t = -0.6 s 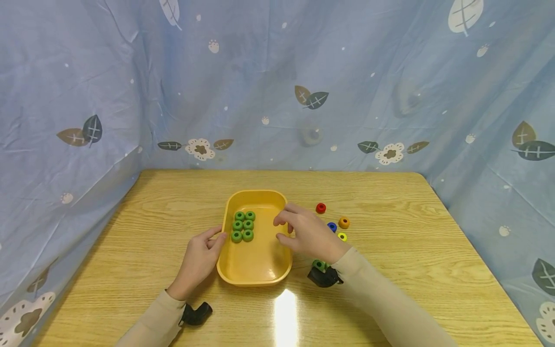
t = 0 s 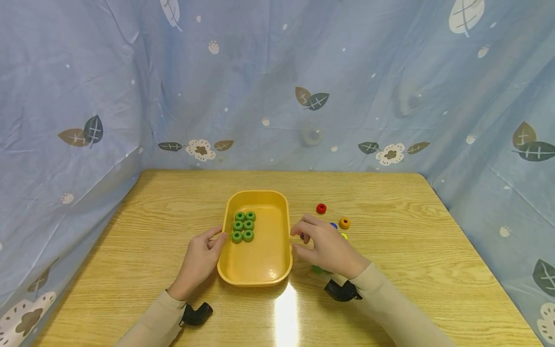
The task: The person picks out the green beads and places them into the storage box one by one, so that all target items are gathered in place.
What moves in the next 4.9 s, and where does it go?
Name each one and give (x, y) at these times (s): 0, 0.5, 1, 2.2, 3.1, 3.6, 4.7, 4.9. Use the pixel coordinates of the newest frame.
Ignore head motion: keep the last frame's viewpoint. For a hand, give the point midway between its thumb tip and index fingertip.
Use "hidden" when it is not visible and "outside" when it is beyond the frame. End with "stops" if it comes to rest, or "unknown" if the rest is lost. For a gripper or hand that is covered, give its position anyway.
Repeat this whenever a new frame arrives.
green bead: (317, 268) (317, 268) hidden (318, 261) (317, 259) (316, 252) (281, 236) (272, 235)
right hand: (293, 243) (304, 249) (311, 258) (315, 264) (315, 263) (314, 257) (280, 241) (271, 240)

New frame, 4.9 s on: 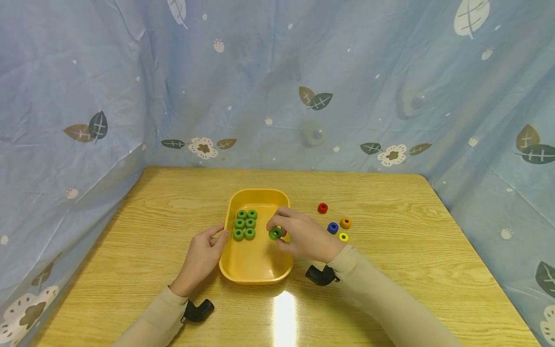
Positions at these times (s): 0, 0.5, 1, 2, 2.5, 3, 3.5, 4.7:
green bead: (275, 233) (259, 233) (248, 233) (238, 243) stops
right hand: (273, 239) (256, 238) (244, 240) (236, 247) (239, 244) (249, 234) (265, 234) (309, 250)

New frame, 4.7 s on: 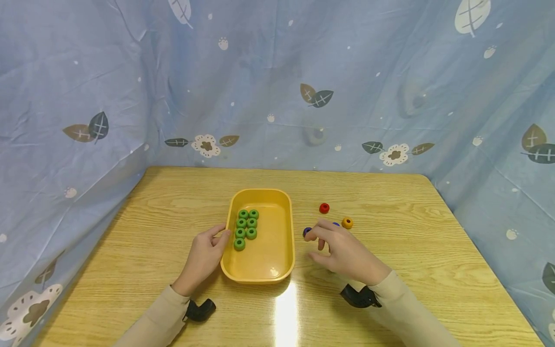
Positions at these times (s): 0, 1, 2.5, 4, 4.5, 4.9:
green bead: hidden hidden (333, 265) (332, 256) (321, 245) (304, 235)
right hand: (309, 250) (326, 257) (332, 265) (330, 261) (318, 250) (301, 241)

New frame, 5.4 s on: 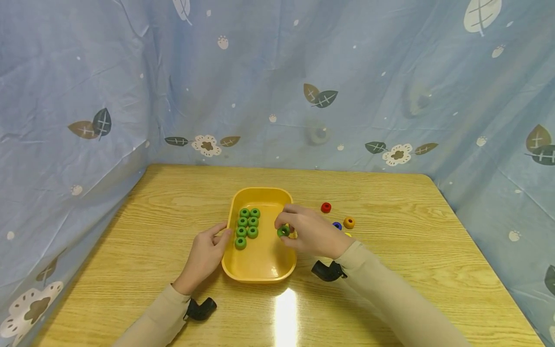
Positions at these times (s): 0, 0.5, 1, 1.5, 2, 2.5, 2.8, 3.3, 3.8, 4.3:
green bead: (283, 231) (266, 230) (255, 234) (251, 237) stops
right hand: (281, 236) (262, 237) (252, 241) (250, 243) (249, 245) (250, 245) (250, 243) (254, 227) (273, 218) (304, 195)

